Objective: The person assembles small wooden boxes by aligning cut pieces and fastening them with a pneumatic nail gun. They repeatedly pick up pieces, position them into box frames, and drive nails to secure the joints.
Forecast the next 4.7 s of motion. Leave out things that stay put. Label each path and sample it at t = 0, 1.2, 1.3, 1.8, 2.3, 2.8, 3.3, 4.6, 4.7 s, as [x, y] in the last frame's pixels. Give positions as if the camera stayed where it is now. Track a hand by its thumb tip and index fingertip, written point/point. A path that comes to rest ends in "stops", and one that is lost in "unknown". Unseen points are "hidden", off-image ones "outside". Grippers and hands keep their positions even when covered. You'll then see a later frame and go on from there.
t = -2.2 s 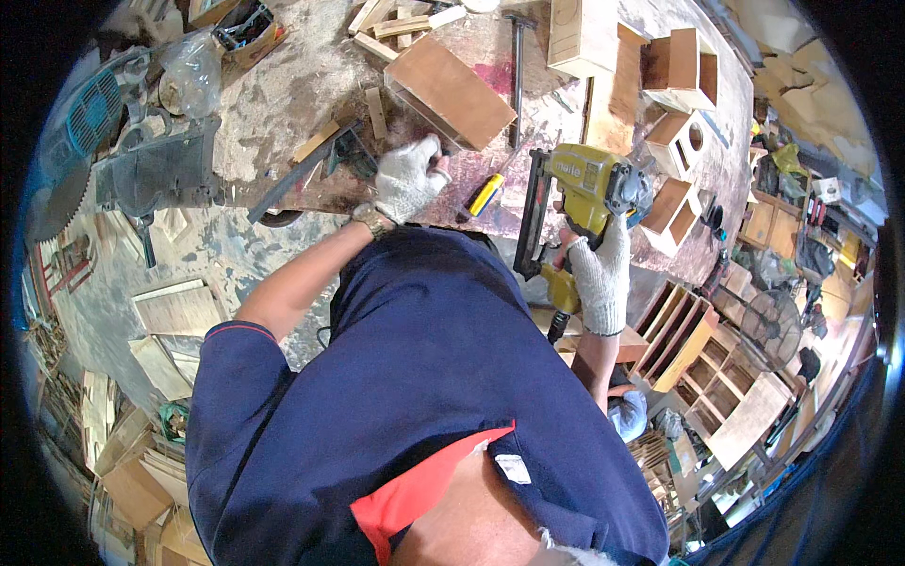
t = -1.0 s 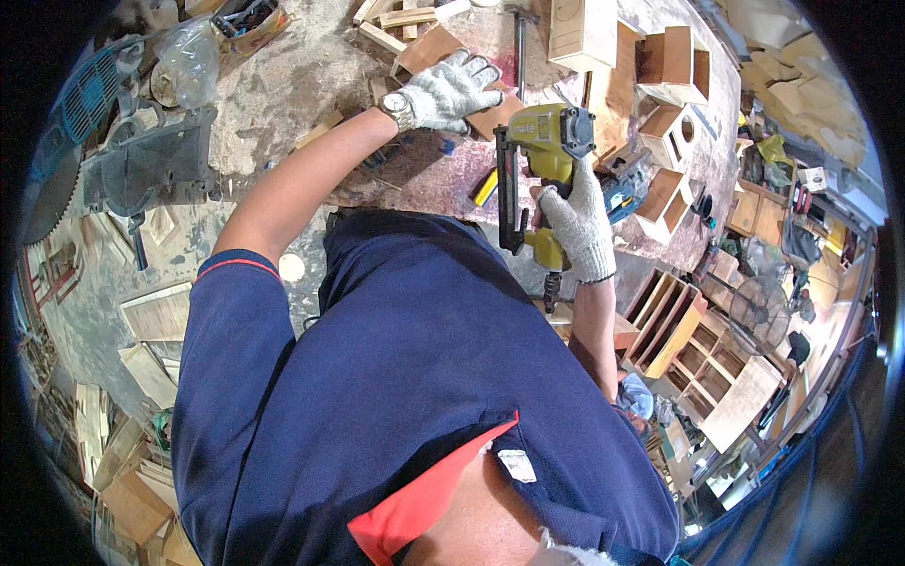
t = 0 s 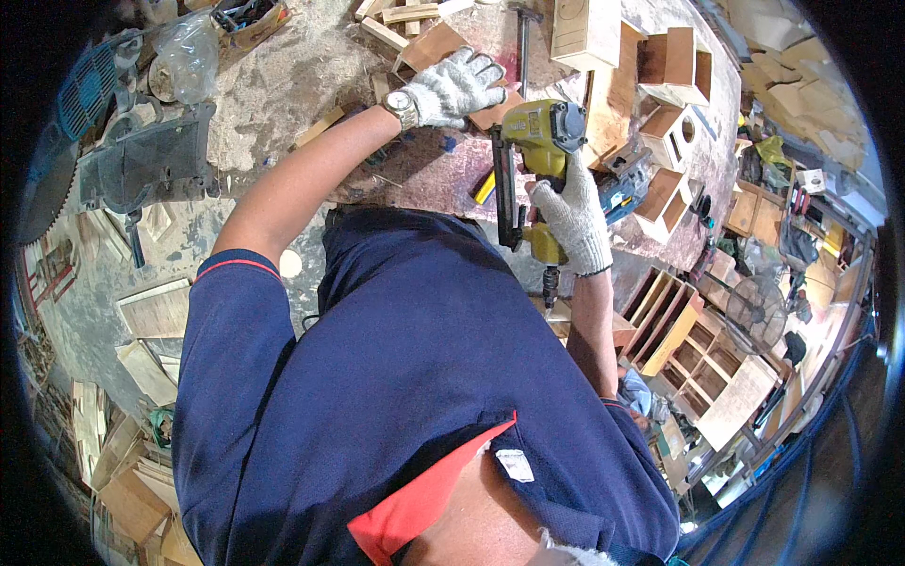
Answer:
yellow pneumatic nail gun: [537, 164] [620, 201] [615, 197] [588, 183] [588, 176] [580, 187] [548, 153] [523, 202] [523, 202]
open plywood box with reddish sides: [457, 76] [495, 97] [496, 115] [500, 113] [502, 115] [500, 117] [455, 104] [454, 84] [456, 87]
short wooden strip: [380, 86] [380, 86] [380, 86] [380, 86] [380, 86] [380, 86] [380, 86] [444, 82] [441, 81]
left hand: [463, 113]/[499, 90] [485, 125]/[471, 69] [485, 141]/[471, 86] [489, 142]/[475, 99] [492, 142]/[476, 101] [485, 145]/[473, 97] [424, 93]/[436, 96] [433, 103]/[427, 75] [431, 101]/[426, 75]
right hand: [532, 184]/[545, 144] [608, 218]/[624, 191] [605, 218]/[620, 191] [585, 210]/[599, 174] [586, 206]/[600, 163] [582, 213]/[596, 173] [533, 178]/[574, 144] [503, 87]/[536, 52] [505, 89]/[540, 57]

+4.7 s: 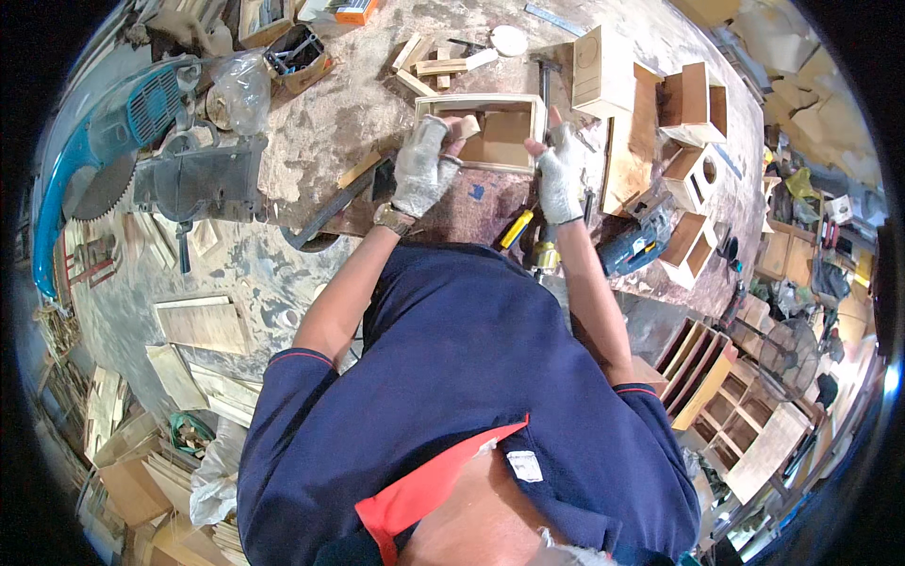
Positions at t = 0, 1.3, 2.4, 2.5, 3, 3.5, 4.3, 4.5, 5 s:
open plywood box with reddish sides: [482, 133] [492, 112] [494, 111] [494, 113] [493, 115] [474, 125] [467, 132] stops
dark metal claw hammer: [544, 93] [544, 93] [544, 93] [544, 93] [544, 93] [544, 93] [524, 141] [487, 197] [485, 201]
left hand: [459, 146]/[453, 121] [492, 170]/[493, 151] [507, 179]/[493, 144] [509, 171]/[492, 139] [515, 170]/[498, 143] [483, 182]/[488, 153] [496, 181]/[497, 167] [502, 186]/[500, 170] [504, 184]/[503, 167]
right hand: [523, 135]/[557, 102] [521, 149]/[533, 140] [524, 144]/[539, 140] [523, 146]/[537, 143] [524, 146]/[537, 147] [546, 130]/[562, 121] [532, 192]/[537, 186] [521, 235]/[514, 207] [518, 240]/[509, 212]

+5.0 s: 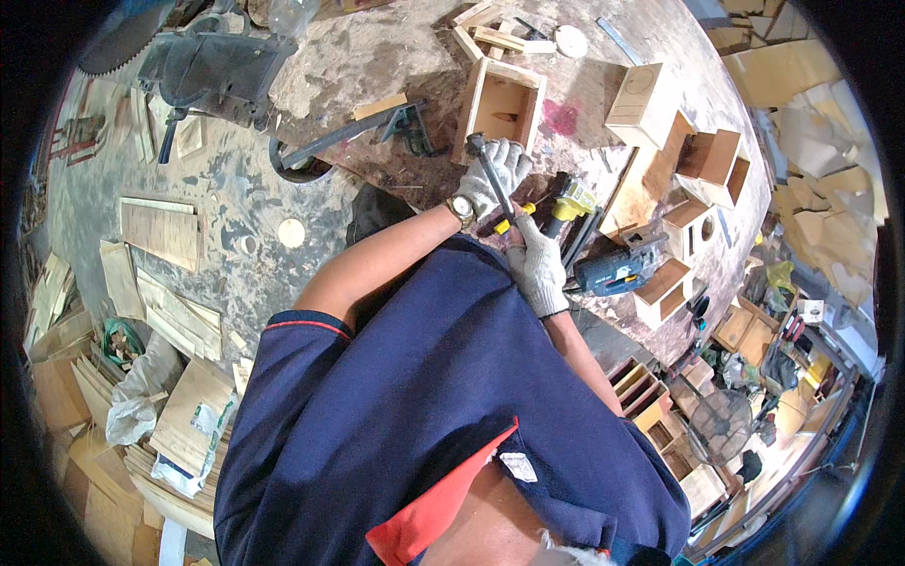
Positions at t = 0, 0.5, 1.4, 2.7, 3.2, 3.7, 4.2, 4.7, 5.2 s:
dark metal claw hammer: [495, 184] [545, 186] [529, 201] [511, 172] [540, 141] [548, 138] [531, 202] [560, 174] [578, 102]
left hand: [514, 176]/[519, 159] [490, 163]/[497, 145] [484, 160]/[493, 145] [507, 195]/[533, 171] [463, 169]/[471, 106] [473, 174]/[485, 111] [486, 163]/[489, 154] [488, 164]/[490, 153] [486, 169]/[493, 130]
right hand: [514, 234]/[514, 203] [549, 238]/[556, 213] [536, 248]/[539, 227] [533, 215]/[528, 196] [562, 168]/[562, 181] [567, 169]/[563, 180] [530, 236]/[534, 236] [549, 205]/[547, 213] [541, 212]/[576, 210]

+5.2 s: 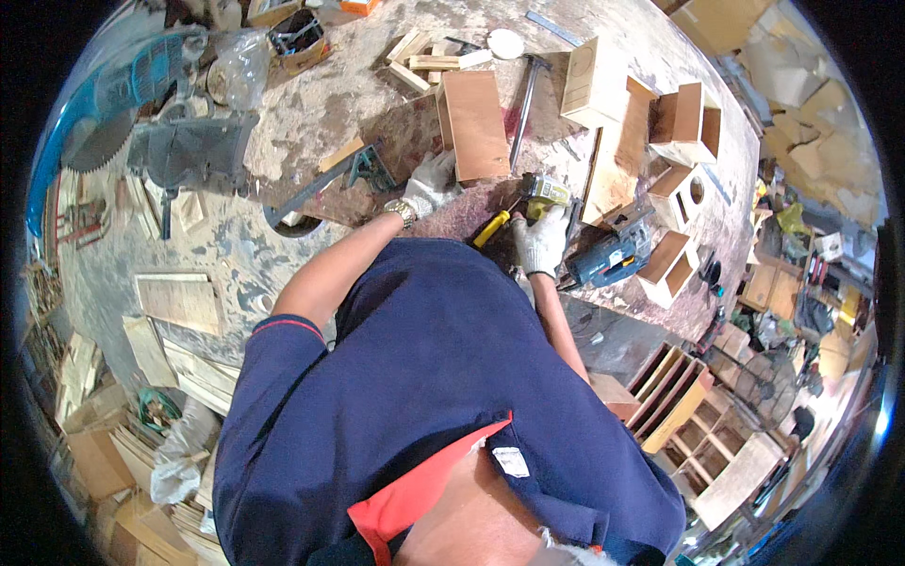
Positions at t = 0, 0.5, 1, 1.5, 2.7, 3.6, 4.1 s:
yellow pneumatic nail gun: [546, 205] [558, 198] [488, 180] [488, 184] [585, 267] [508, 209] [518, 216]
left hand: [460, 188]/[457, 150] [464, 185]/[465, 155] [466, 189]/[470, 153] [469, 188]/[470, 156] [473, 142]/[483, 123] [500, 144]/[489, 91] [498, 151]/[486, 91]
right hand: [520, 217]/[555, 206] [567, 207]/[573, 196] [519, 193]/[533, 152] [520, 200]/[532, 162] [552, 268]/[576, 252] [506, 224]/[532, 195] [517, 236]/[541, 207]

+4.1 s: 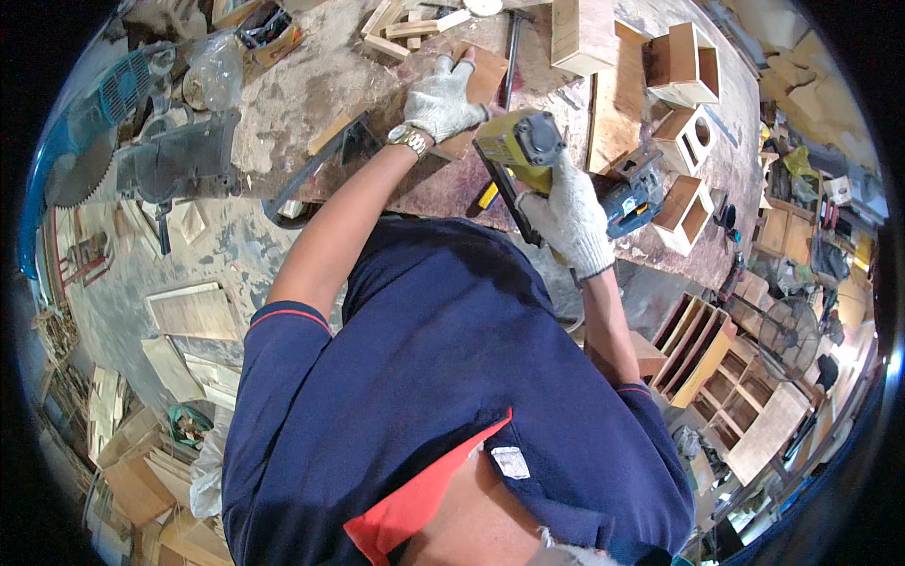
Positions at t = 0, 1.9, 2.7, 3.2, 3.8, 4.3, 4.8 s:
yellow pneumatic nail gun: [520, 164] [622, 182] [548, 333] [404, 522] [331, 520] [378, 508] [420, 495]
open plywood box with reddish sides: [464, 96] [495, 171] stops
left hand: [492, 108]/[469, 50] [445, 130]/[437, 120] [453, 337]/[480, 300] [368, 416]/[392, 406] [391, 464]/[399, 462] [435, 526]/[439, 523] [469, 556]/[471, 554]
right hand: [523, 191]/[544, 158] [609, 192]/[625, 175] [517, 351]/[551, 354] [400, 522]/[409, 518] [333, 523]/[333, 524] [379, 516]/[377, 511] [422, 499]/[424, 494]

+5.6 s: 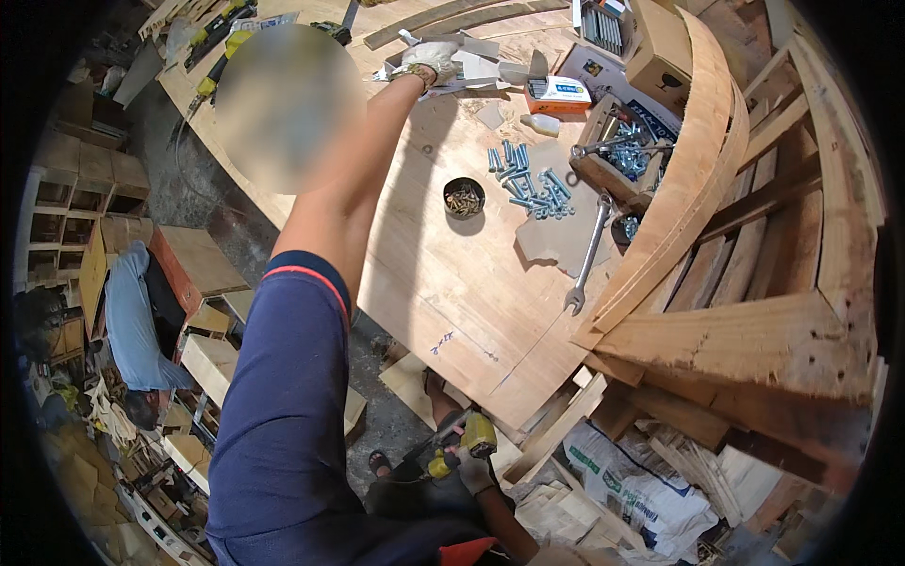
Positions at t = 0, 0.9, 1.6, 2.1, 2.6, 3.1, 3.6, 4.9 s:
yellow pneumatic nail gun: [464, 441] [460, 436] [393, 509] outside outside outside outside outside
strip of nails: [450, 65] [419, 97] outside outside hidden hidden hidden hidden
left hand: [455, 65]/[453, 54] [424, 104]/[425, 103] outside outside outside outside outside outside
right hand: [453, 448]/[447, 444] [455, 437]/[449, 433] [401, 515]/[385, 501] outside outside outside outside outside

